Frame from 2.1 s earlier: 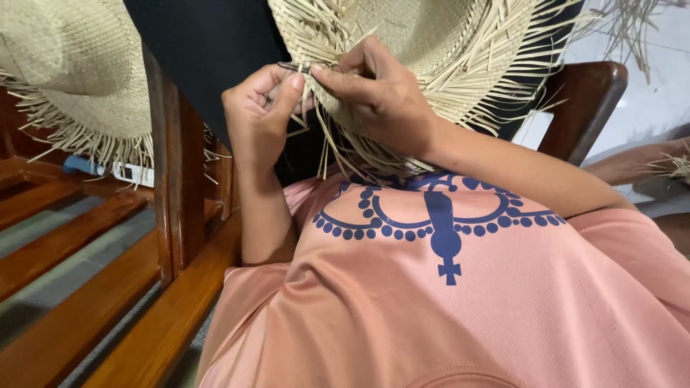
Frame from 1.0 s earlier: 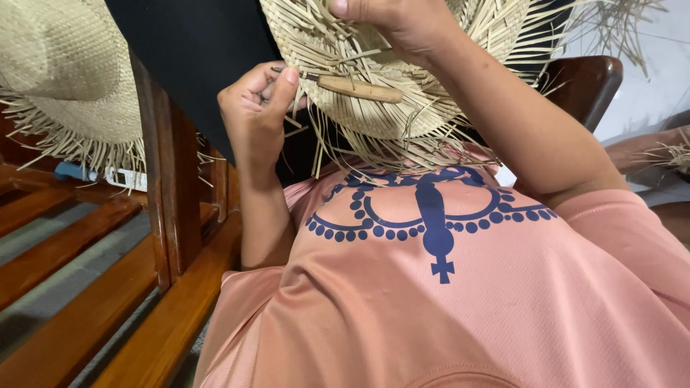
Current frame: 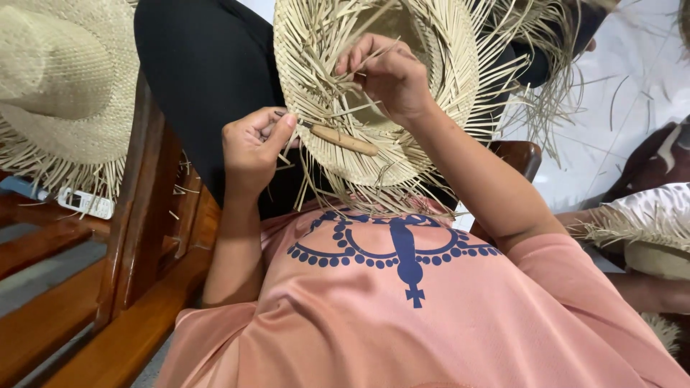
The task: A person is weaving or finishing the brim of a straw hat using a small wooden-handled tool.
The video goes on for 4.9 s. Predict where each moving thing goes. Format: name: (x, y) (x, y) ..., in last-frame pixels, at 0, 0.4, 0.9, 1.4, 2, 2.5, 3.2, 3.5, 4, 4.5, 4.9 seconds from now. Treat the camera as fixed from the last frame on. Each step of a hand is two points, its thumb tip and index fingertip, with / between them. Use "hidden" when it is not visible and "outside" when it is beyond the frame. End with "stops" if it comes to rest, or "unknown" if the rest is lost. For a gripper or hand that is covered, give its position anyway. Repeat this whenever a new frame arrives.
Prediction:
wooden-handled hook tool: (332, 135) (332, 135) (335, 135) (331, 125) (335, 125) (336, 124) (336, 125) (335, 126) (328, 128) (329, 131) (347, 149)
left hand: (293, 117)/(298, 131) (296, 116)/(299, 126) (300, 115)/(302, 129) (303, 115)/(308, 115) (294, 109)/(305, 116) (285, 108)/(286, 107) (292, 98)/(288, 88) (287, 102)/(306, 100) (278, 103)/(275, 105) (299, 114)/(304, 116) (296, 114)/(299, 112)
right hand: (363, 70)/(357, 71) (344, 52)/(346, 56) (360, 38)/(360, 39) (335, 138)/(335, 120) (336, 135)/(338, 121) (339, 133)/(339, 120) (339, 136)/(340, 125) (336, 138)/(339, 125) (331, 137)/(333, 123) (339, 138)/(328, 124) (365, 153)/(340, 137)

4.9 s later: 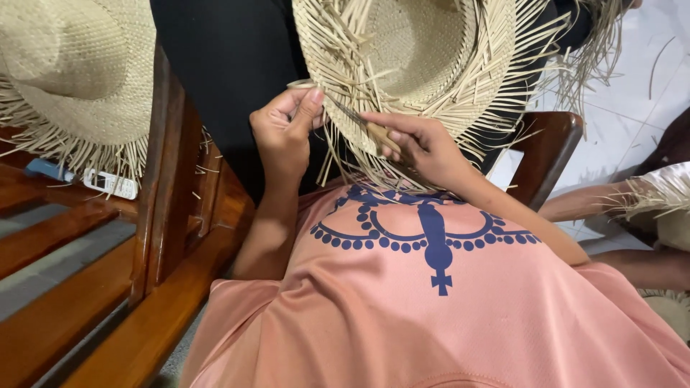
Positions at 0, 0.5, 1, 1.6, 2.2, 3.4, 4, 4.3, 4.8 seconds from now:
fringed woven straw hat: (408, 56) (408, 61) (411, 63) (408, 62) (411, 63) (412, 65) (414, 67) stops
wooden-handled hook tool: (371, 128) (417, 141) (431, 108) (384, 101) (403, 91) (404, 85) (405, 85) (408, 81) (409, 78)
left hand: (317, 91)/(319, 88) (315, 87)/(318, 83) (322, 89)/(330, 101) (320, 87)/(328, 100) (318, 86)/(319, 77) (317, 85)/(325, 91) (321, 82)/(327, 93) (328, 92)/(331, 105) (323, 92)/(326, 95)
right hand: (390, 132)/(363, 115) (434, 146)/(411, 129) (403, 120)/(435, 142) (371, 121)/(379, 128) (392, 117)/(400, 124) (394, 112)/(400, 120) (397, 110)/(402, 118) (397, 106)/(401, 112) (398, 104)/(402, 111)

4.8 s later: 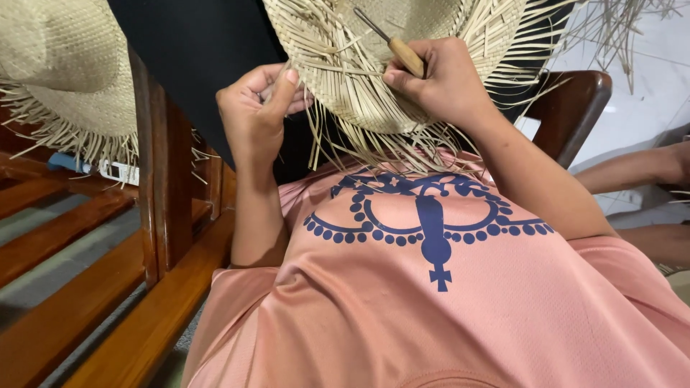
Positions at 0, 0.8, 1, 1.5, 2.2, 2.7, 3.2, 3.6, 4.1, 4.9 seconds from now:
wooden-handled hook tool: (396, 45) (396, 49) (402, 42) (352, 79) (346, 90) (343, 86) (341, 81) (339, 82) stops
right hand: (385, 77)/(390, 84) (383, 76)/(387, 80) (386, 71)/(391, 78) (372, 95)/(351, 77) (365, 102)/(345, 78) (380, 99)/(342, 82) (367, 96)/(342, 80) (361, 93)/(340, 79) (362, 95)/(334, 77) (345, 90)/(326, 72)

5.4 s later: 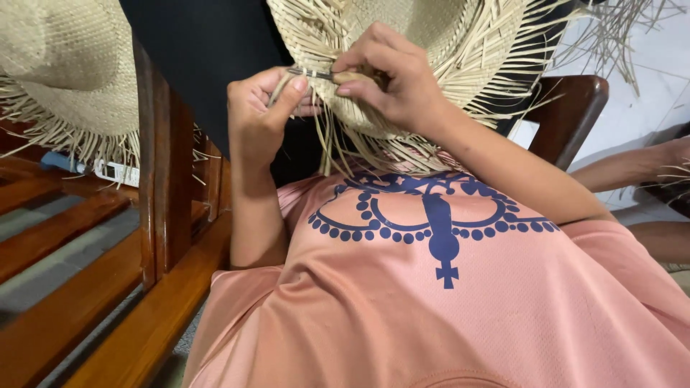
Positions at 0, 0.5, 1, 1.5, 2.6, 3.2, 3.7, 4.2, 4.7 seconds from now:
wooden-handled hook tool: (336, 78) (341, 76) (341, 77) (342, 79) (339, 80) (372, 103) (386, 105) (381, 108) (381, 78)
left hand: (305, 78)/(314, 90) (286, 72)/(296, 67) (291, 77)/(290, 74) (295, 62)/(285, 55) (311, 70)/(320, 75) (305, 71)/(315, 77) (300, 67)/(310, 69) (311, 66)/(319, 85) (314, 69)/(323, 83)
right hand: (334, 89)/(339, 74) (339, 86)/(343, 70) (340, 84)/(344, 72) (341, 87)/(345, 78) (350, 94)/(346, 71) (404, 113)/(367, 91) (405, 113)/(379, 94) (381, 121)/(384, 111) (354, 96)/(371, 91)

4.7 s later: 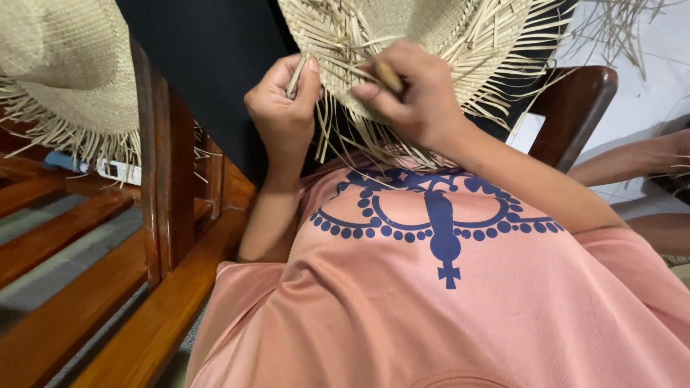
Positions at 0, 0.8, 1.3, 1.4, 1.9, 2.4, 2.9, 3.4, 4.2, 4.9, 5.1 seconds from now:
fringed woven straw hat: (405, 39) (402, 38) (397, 35) (396, 35) (397, 35) (397, 33) (395, 37) stops
wooden-handled hook tool: (382, 69) (373, 49) (353, 77) (350, 78) (350, 75) (351, 75) (345, 72) stops
left hand: (311, 61)/(322, 75) (317, 69)/(316, 92) (311, 69)/(307, 99) (311, 68)/(312, 90) (310, 66)/(318, 70) (312, 67)/(321, 64) (309, 70)/(319, 74) (306, 69)/(311, 85) (295, 60)/(307, 79) (303, 67)/(312, 72) (304, 68)/(313, 66)
right hand: (354, 89)/(371, 83) (370, 86)/(360, 34) (374, 93)/(351, 75) (378, 93)/(349, 76) (388, 92)/(350, 71) (387, 90)/(349, 73) (382, 82)/(349, 72) (358, 89)/(343, 71) (361, 87)/(345, 73) (353, 87)/(336, 71) (355, 95)/(337, 74)

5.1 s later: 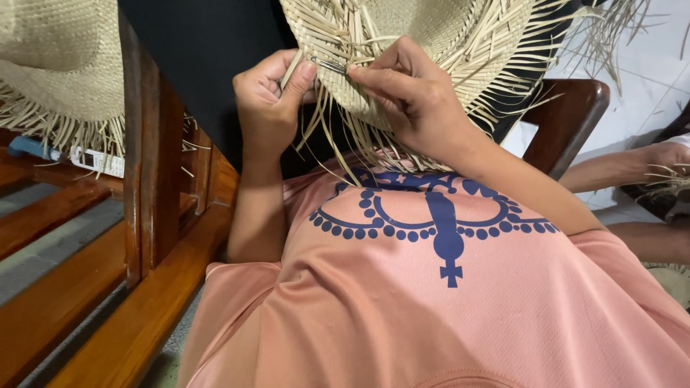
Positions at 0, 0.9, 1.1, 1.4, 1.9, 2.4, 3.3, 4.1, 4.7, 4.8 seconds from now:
fringed woven straw hat: (408, 41) (409, 38) (411, 36) (414, 35) (421, 28) (420, 20) (419, 25) (423, 25) stops
left hand: (313, 65)/(321, 63) (302, 56)/(312, 73) (300, 57)/(312, 74) (317, 72)/(317, 70) (309, 61)/(321, 66) (309, 66)/(309, 64) (314, 61)/(299, 51) (295, 58)/(319, 61) (313, 60)/(306, 50) (318, 70)/(297, 55)
right hand: (362, 95)/(348, 73) (360, 84)/(350, 72) (353, 89)/(344, 72) (349, 87)/(340, 69) (356, 87)/(350, 69) (359, 88)/(351, 70) (358, 92)/(351, 75) (359, 87)/(353, 69) (359, 83)/(358, 59) (360, 81)/(355, 58)

